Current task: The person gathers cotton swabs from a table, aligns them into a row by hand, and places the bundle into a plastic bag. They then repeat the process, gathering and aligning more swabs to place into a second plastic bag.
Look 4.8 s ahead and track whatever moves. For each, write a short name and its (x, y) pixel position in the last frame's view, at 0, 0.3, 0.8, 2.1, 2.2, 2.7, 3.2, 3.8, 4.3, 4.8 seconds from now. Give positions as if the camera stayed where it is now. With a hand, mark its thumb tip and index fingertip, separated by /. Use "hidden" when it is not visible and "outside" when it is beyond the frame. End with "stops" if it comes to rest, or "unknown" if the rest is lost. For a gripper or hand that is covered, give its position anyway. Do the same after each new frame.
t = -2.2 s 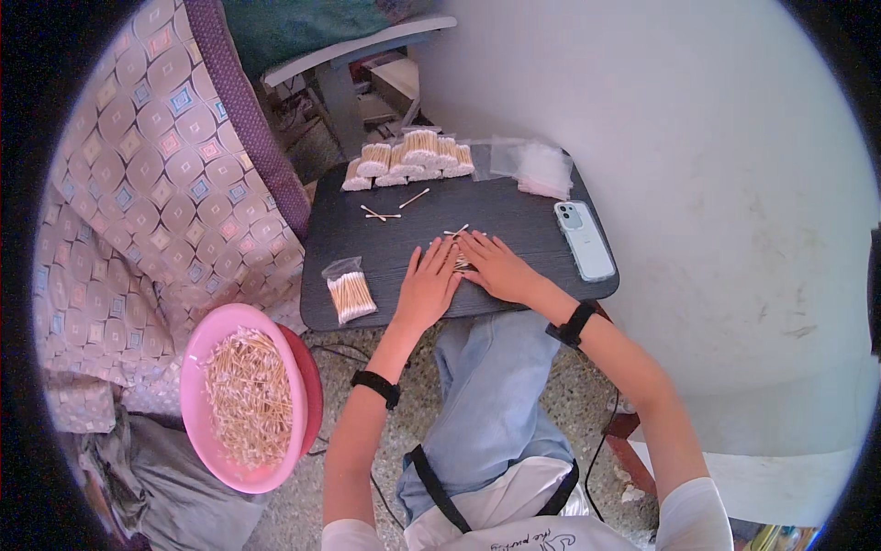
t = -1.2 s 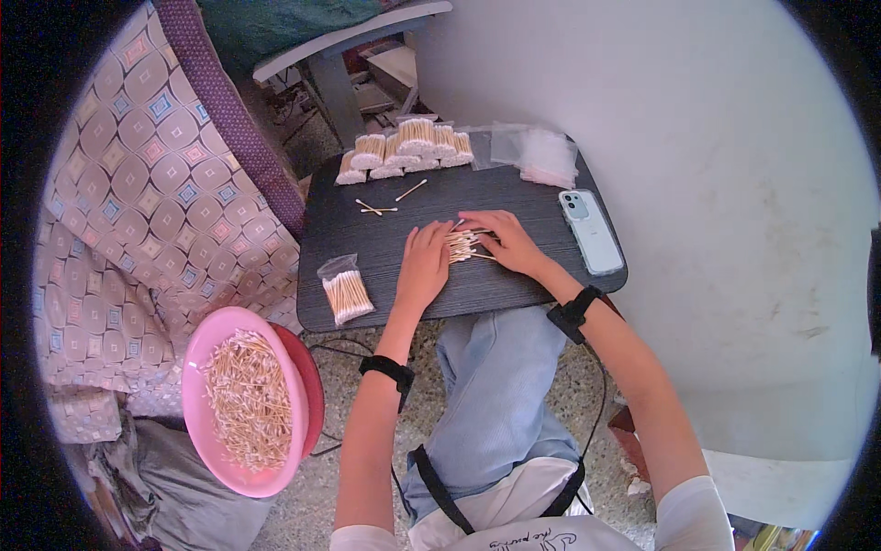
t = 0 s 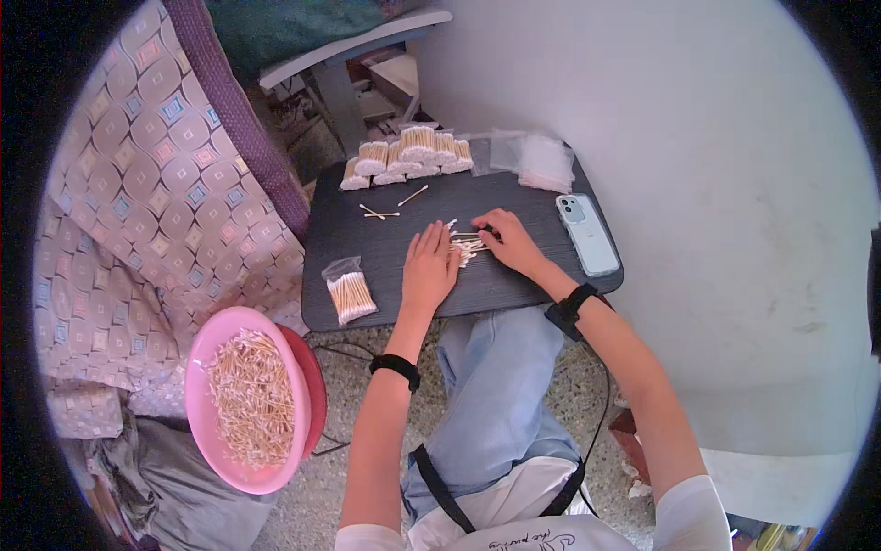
left hand: (455, 251)/(443, 229) (454, 245)/(435, 221) (449, 249)/(446, 229) (427, 248)/(430, 235) (439, 254)/(439, 239) (448, 243)/(436, 221) (457, 248)/(447, 223) (456, 246)/(445, 223) (450, 246)/(441, 226) (431, 240)/(416, 213)
right hand: (479, 235)/(475, 225) (478, 249)/(470, 237) (467, 248)/(452, 225) (465, 251)/(453, 229) (463, 258)/(454, 232) (456, 246)/(452, 218) (459, 241)/(450, 211) (478, 253)/(465, 229) (468, 250)/(463, 223) (459, 243)/(464, 209)

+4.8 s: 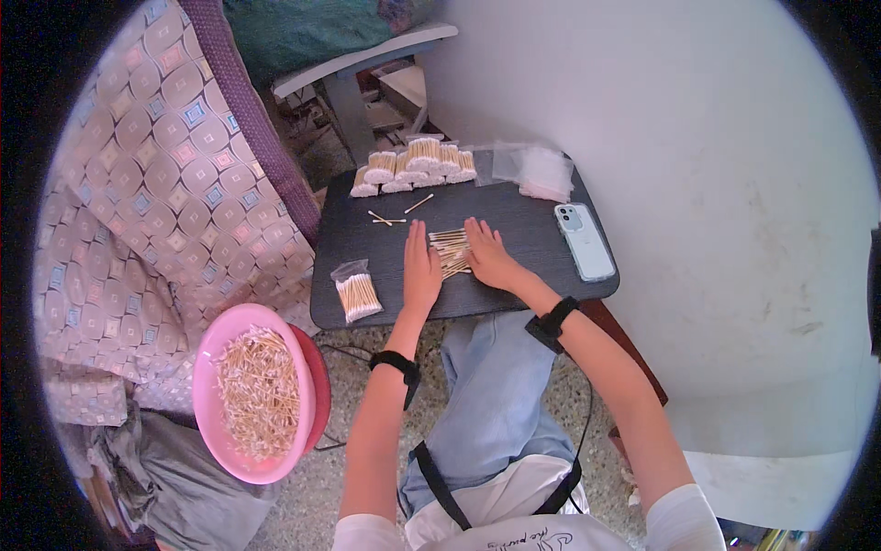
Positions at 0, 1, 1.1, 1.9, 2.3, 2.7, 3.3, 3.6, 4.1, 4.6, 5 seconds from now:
left hand: (436, 247)/(421, 222) (454, 277)/(442, 247) (455, 279)/(442, 249) (464, 300)/(443, 268) (462, 298)/(438, 267) (452, 289)/(444, 260) (453, 292)/(447, 266) (443, 283)/(435, 255) (445, 272)/(438, 253) (448, 269)/(431, 245) (451, 267)/(425, 240)
right hand: (462, 251)/(467, 219) (460, 280)/(460, 247) (461, 282)/(460, 247) (470, 297)/(465, 259) (469, 300)/(472, 259) (468, 289)/(464, 253) (470, 289)/(464, 260) (467, 292)/(463, 261) (455, 275)/(455, 249) (457, 265)/(454, 245) (448, 266)/(448, 231)

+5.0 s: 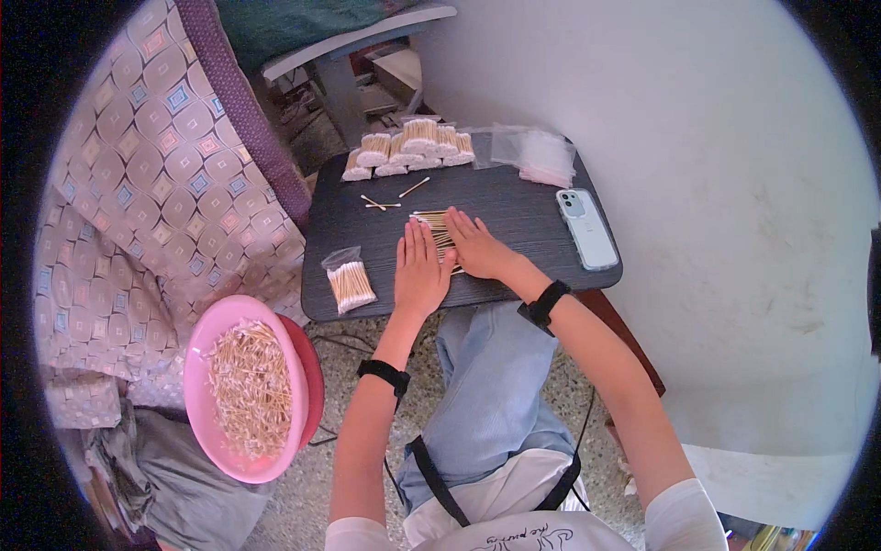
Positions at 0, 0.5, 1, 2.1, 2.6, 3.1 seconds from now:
left hand: (450, 251)/(422, 223) (435, 244)/(410, 222) (411, 214)/(402, 200) (429, 252)/(418, 227) (458, 303)/(446, 267) (460, 308)/(447, 273)
right hand: (447, 250)/(447, 214) (438, 243)/(428, 216) (438, 224)/(445, 201) (458, 246)/(471, 215) (460, 311)/(458, 269) (462, 314)/(458, 274)

